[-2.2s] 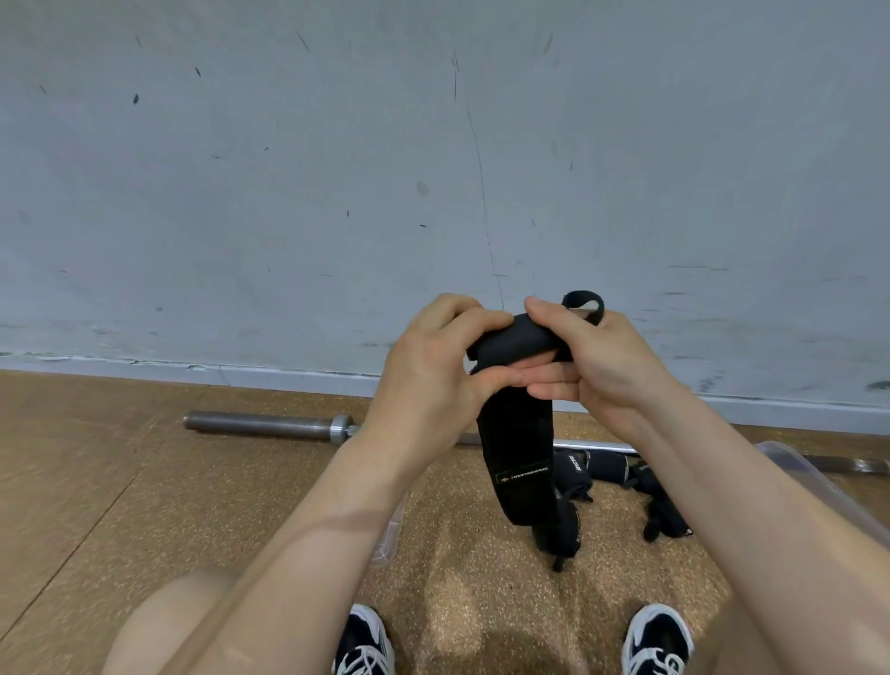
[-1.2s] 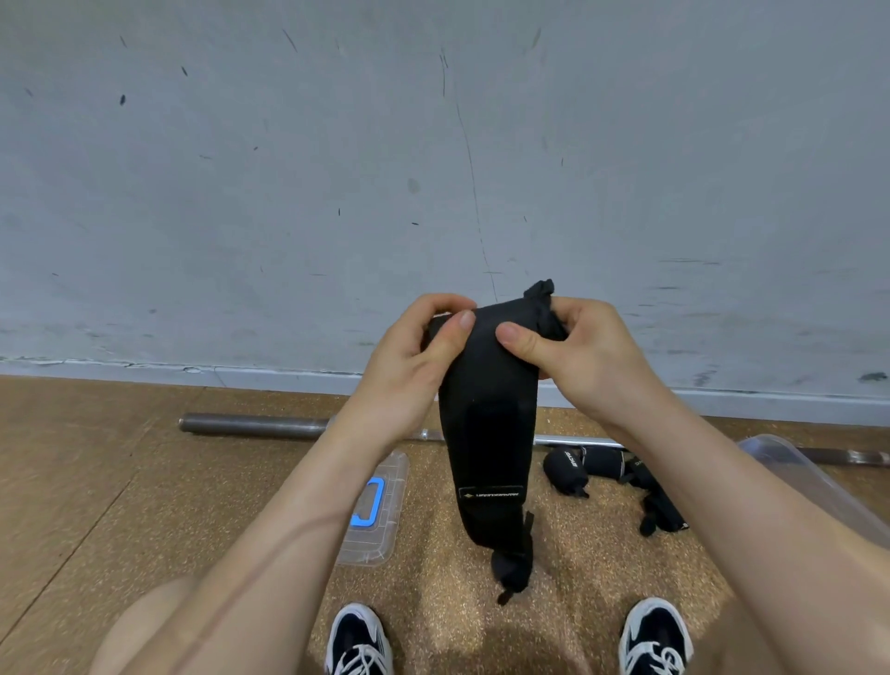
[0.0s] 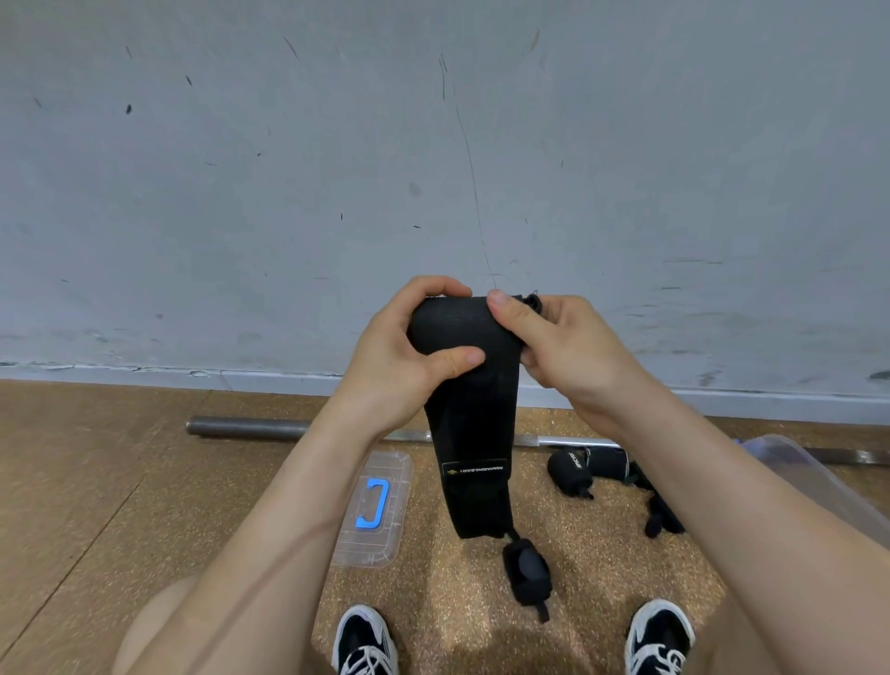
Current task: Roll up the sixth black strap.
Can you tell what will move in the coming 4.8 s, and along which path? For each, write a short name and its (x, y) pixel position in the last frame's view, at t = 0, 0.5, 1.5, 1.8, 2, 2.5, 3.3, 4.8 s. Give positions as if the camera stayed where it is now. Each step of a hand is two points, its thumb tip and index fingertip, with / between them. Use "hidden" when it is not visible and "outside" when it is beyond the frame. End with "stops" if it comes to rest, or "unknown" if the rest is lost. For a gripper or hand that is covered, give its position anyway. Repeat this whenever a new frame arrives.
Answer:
black Manueklear wrist strap: (471, 383) (458, 410) (482, 389) (497, 387) (504, 378) (479, 334) (504, 371) (489, 361)
left hand: (482, 353)/(471, 294) (477, 357)/(455, 346) (473, 328)/(464, 295) (483, 359)/(467, 303) (483, 351)/(472, 311) (509, 333)/(456, 326) (485, 331)/(483, 303) (470, 318)/(464, 345)
right hand: (491, 297)/(515, 343) (541, 267)/(538, 228) (493, 301)/(488, 322) (499, 275)/(521, 339) (504, 273)/(531, 327) (480, 302)/(488, 338) (493, 337)/(487, 310) (506, 279)/(519, 289)

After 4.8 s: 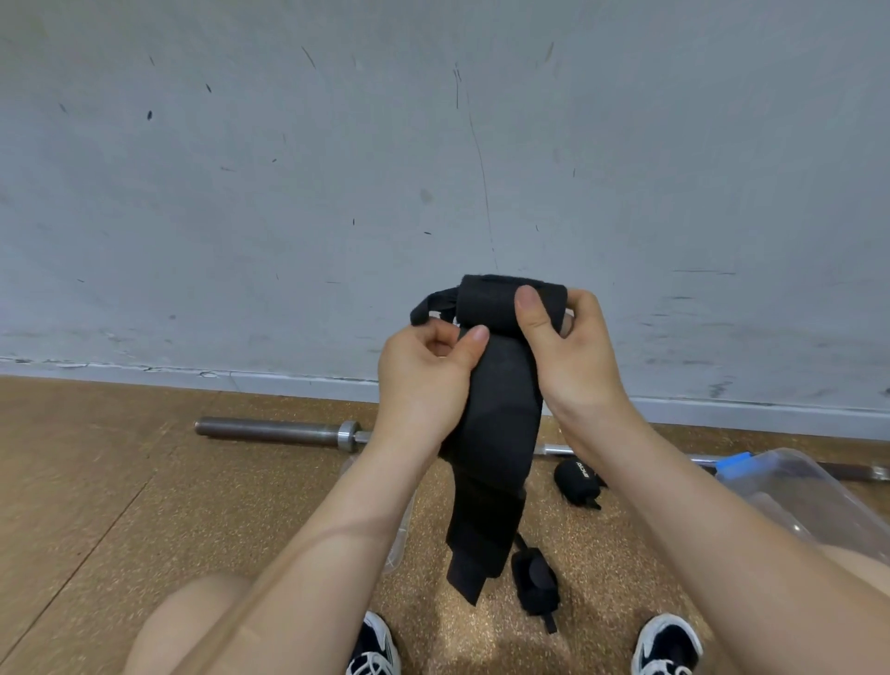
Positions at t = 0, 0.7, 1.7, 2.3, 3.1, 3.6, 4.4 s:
black Manueklear wrist strap: (501, 369) (511, 397) (489, 382) (510, 402) (487, 396) (494, 388) (483, 370)
left hand: (481, 326)/(476, 352) (487, 339)/(464, 263) (481, 326)/(469, 307) (506, 367)/(504, 305) (501, 372)/(490, 327) (488, 396)/(470, 336) (417, 415)/(418, 381)
right hand: (519, 287)/(531, 297) (481, 360)/(502, 311) (476, 376)/(488, 348) (495, 318)/(480, 346) (482, 370)/(502, 340) (515, 418)/(480, 350) (510, 390)/(488, 339)

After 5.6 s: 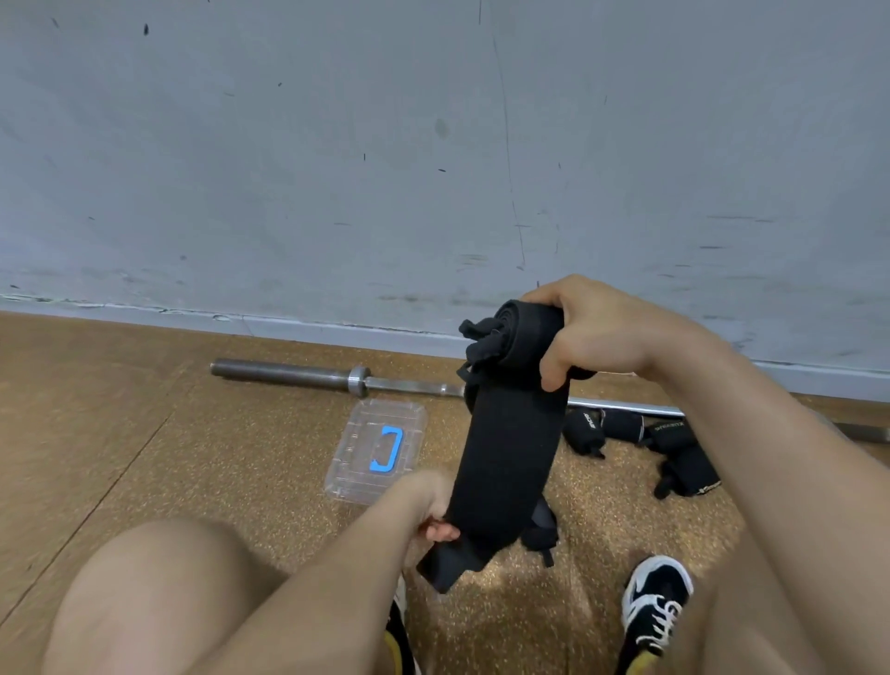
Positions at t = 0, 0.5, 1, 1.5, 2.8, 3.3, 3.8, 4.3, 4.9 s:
black Manueklear wrist strap: (515, 390) (528, 351) (512, 339) (508, 320) (512, 305) (505, 303) (510, 293) (510, 291) (495, 286)
left hand: (449, 518)/(458, 532) (531, 388)/(532, 357) (507, 334)/(525, 339) (507, 252)/(537, 266) (515, 259)/(506, 243) (498, 246)/(495, 244) (511, 280)/(479, 227) (506, 293)/(489, 220) (499, 250)/(484, 226)
right hand: (549, 384)/(521, 354) (568, 372)/(534, 339) (502, 326)/(500, 277) (487, 293)/(495, 224) (524, 265)/(504, 246) (509, 272)/(501, 230) (494, 302)/(481, 293) (522, 227)/(474, 263) (498, 284)/(468, 294)

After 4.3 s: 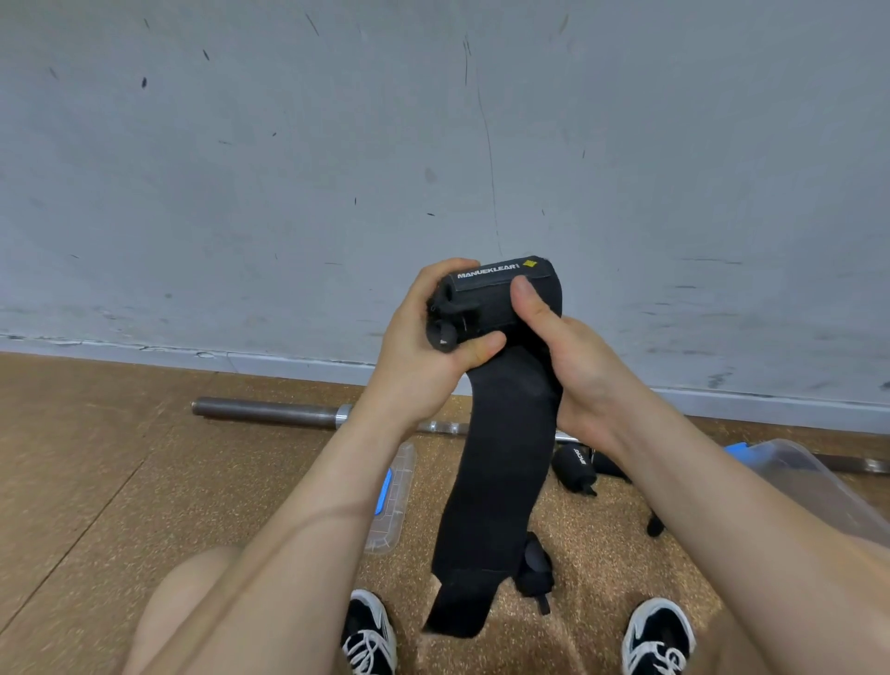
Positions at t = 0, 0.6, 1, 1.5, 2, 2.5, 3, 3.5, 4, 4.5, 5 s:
black Manueklear wrist strap: (503, 341) (489, 338) (490, 346) (492, 361) (504, 363) (532, 350) (524, 357) (503, 333) (515, 301) (508, 327) (518, 332)
left hand: (499, 342)/(481, 273) (493, 305)/(477, 280) (491, 343)/(472, 277) (495, 372)/(502, 288) (409, 373)/(488, 284) (503, 348)/(514, 325) (519, 375)/(501, 287) (486, 349)/(427, 274) (438, 350)/(406, 275) (495, 369)/(497, 352) (503, 377)/(507, 370)
right hand: (515, 282)/(467, 312) (493, 337)/(463, 344) (481, 378)/(475, 372) (499, 306)/(457, 345) (489, 309)/(477, 348) (526, 293)/(499, 331) (519, 291)/(484, 336) (518, 291)/(488, 292) (519, 313)/(533, 272) (514, 318)/(508, 298) (514, 330)/(515, 292)

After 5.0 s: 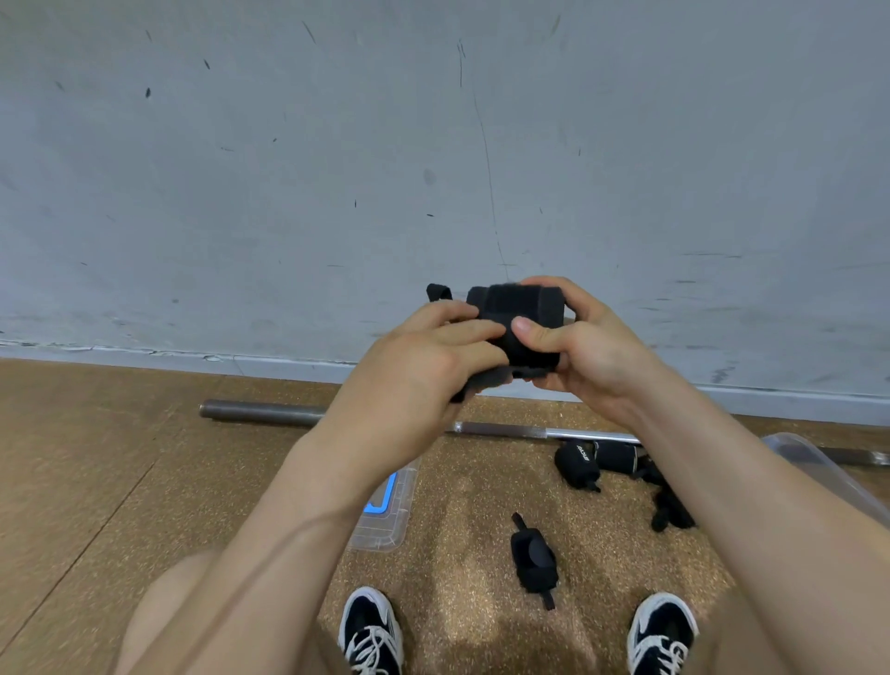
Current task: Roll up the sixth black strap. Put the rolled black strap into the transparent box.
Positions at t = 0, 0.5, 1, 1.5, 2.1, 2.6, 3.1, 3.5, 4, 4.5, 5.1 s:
black Manueklear wrist strap: (512, 328) (496, 363) (476, 367) (481, 372) (503, 370) (521, 343) (600, 363) (639, 359) (739, 406) (810, 470) (787, 524)
transparent box with blue latches: (820, 480) (820, 480) (820, 480) (820, 480) (820, 480) (820, 480) (820, 480) (820, 480) (820, 480) (820, 480) (864, 503)
left hand: (496, 372)/(501, 366) (488, 345)/(481, 352) (477, 350)/(465, 336) (484, 369)/(472, 338) (520, 366)/(504, 335) (515, 299)/(511, 322) (648, 361)/(613, 323) (652, 391)/(632, 301) (746, 463)/(755, 347) (708, 494)/(726, 468) (768, 554)/(757, 564)
right hand: (508, 327)/(509, 289) (503, 364)/(478, 327) (470, 384)/(462, 329) (482, 382)/(468, 314) (492, 391)/(481, 326) (537, 297)/(521, 315) (624, 295)/(607, 325) (643, 340)/(595, 286) (705, 436)/(685, 321) (799, 471)/(816, 446) (786, 536)/(792, 505)

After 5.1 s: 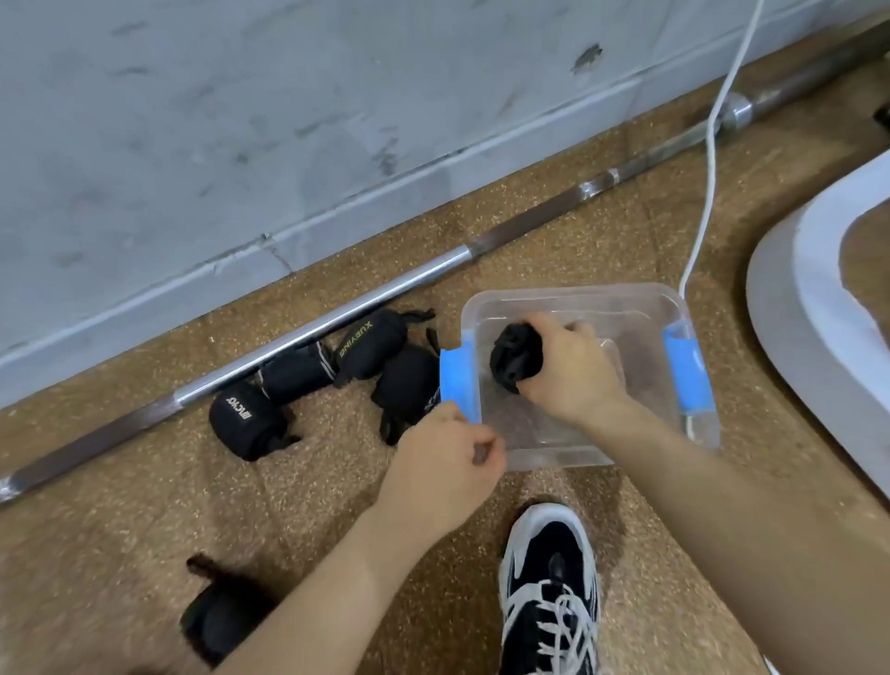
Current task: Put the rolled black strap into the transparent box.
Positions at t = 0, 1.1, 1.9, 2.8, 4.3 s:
rolled black strap with pale lettering: (407, 384) (377, 377) (574, 359) (582, 358) (582, 358)
rolled black strap with yellow lettering: (370, 342) (370, 342) (391, 354) (532, 424) (481, 437)
rolled black strap with yellow lettering: (227, 617) (227, 617) (227, 617) (227, 617) (345, 479)
left hand: (502, 440)/(496, 452) (414, 385)/(363, 351) (413, 369)/(381, 334) (535, 425)/(511, 405) (236, 410)/(203, 421)
right hand: (520, 377)/(517, 324) (424, 444)/(398, 350) (566, 388)/(584, 328) (532, 451)/(514, 412) (335, 491)/(308, 467)

